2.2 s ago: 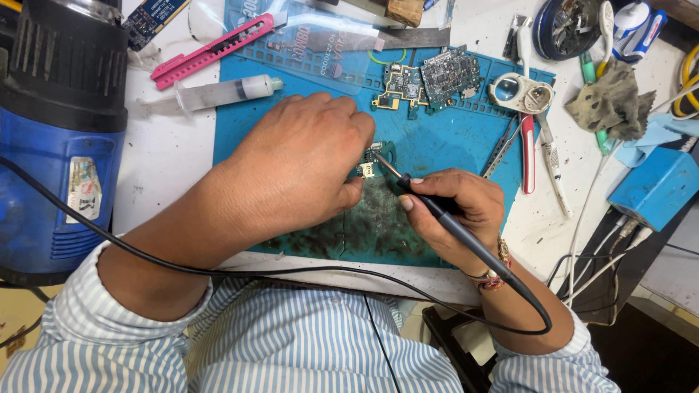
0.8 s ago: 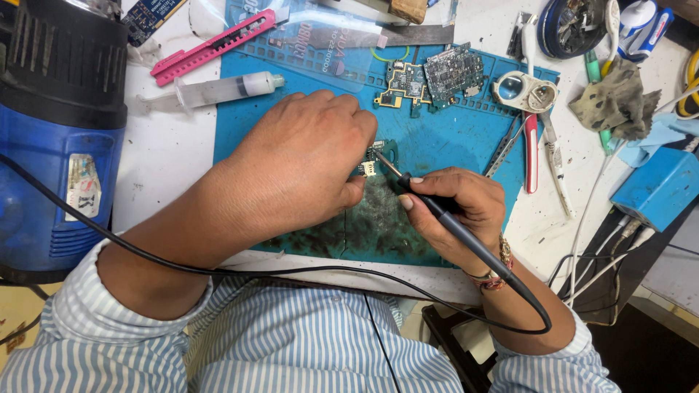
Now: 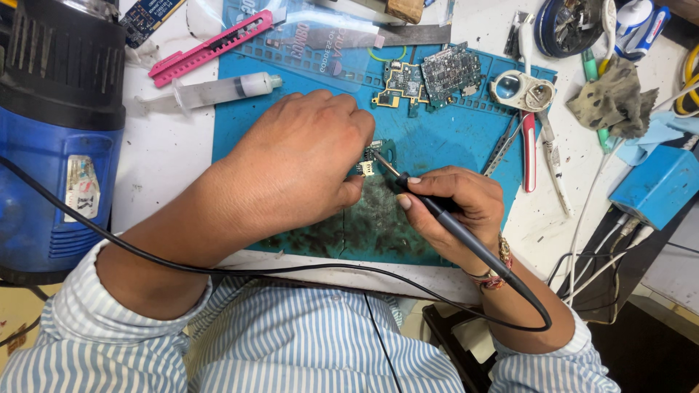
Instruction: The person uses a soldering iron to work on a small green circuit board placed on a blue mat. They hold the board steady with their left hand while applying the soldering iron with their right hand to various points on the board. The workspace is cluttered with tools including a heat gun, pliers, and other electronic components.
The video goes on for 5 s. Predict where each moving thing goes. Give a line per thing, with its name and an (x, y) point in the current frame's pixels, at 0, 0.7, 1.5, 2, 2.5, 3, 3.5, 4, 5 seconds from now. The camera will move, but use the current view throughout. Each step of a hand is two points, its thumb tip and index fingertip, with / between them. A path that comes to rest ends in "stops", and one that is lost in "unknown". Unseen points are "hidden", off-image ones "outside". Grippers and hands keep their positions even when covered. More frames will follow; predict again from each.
black soldering iron: (446, 218) (446, 218) (446, 217) (453, 220) (450, 222) (452, 218) (457, 204) (437, 210) (429, 212)
small green circuit board: (371, 157) (373, 157) (372, 156) (371, 156) (372, 154) (372, 152) (375, 160) (346, 162) (345, 159)
right hand: (403, 197)/(416, 184) (404, 196)/(417, 183) (404, 196)/(417, 183) (412, 196)/(423, 187) (410, 197)/(423, 190) (413, 192)/(425, 184) (422, 177)/(432, 168) (398, 191)/(408, 179) (387, 192)/(397, 181)

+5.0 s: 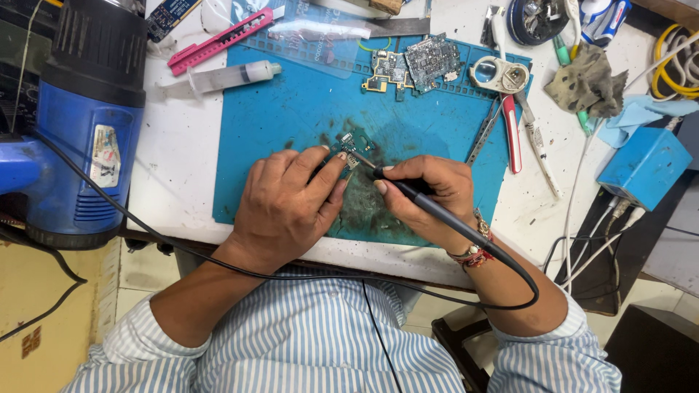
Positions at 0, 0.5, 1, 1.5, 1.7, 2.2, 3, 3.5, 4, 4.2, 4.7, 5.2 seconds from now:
black soldering iron: (422, 200) (421, 200) (425, 197) (435, 192) (433, 186) (438, 208) (411, 227) (405, 222) (405, 226) stops
small green circuit board: (343, 153) (343, 155) (343, 156) (347, 166) (347, 161) (360, 166) (358, 168) (355, 166) stops
left hand: (341, 185)/(341, 157) (341, 188)/(340, 159) (341, 189)/(340, 159) (343, 197)/(344, 170) (343, 200)/(345, 169) (345, 201)/(355, 170) (342, 204)/(354, 173) (339, 203)/(352, 171) stops
right hand: (382, 183)/(391, 173) (382, 182)/(388, 173) (388, 180)/(395, 170) (400, 170)/(407, 164) (399, 164)/(405, 156) (411, 181)/(417, 171) (385, 201)/(395, 195) (381, 196)/(388, 191) (379, 201)/(386, 196) stops

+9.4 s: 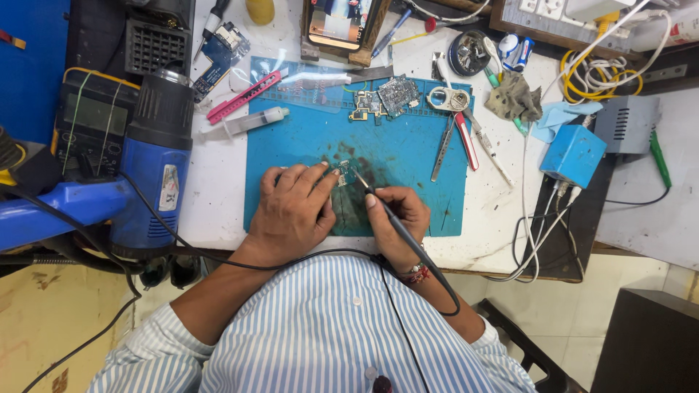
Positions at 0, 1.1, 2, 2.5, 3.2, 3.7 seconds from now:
black soldering iron: (394, 222) (431, 236) (418, 236) (430, 240) (428, 239) (421, 229)
small green circuit board: (339, 175) (333, 166) (335, 168) (354, 164) stops
left hand: (328, 204)/(334, 174) (330, 199)/(359, 172) (345, 209)/(343, 174) (339, 205)/(341, 173) (333, 202)/(340, 169) (331, 201)/(337, 167)
right hand: (372, 198)/(377, 194) (408, 207)/(410, 202) (401, 217)/(401, 209) (409, 210)/(408, 206) (404, 209)/(405, 213) (398, 203)/(399, 193)

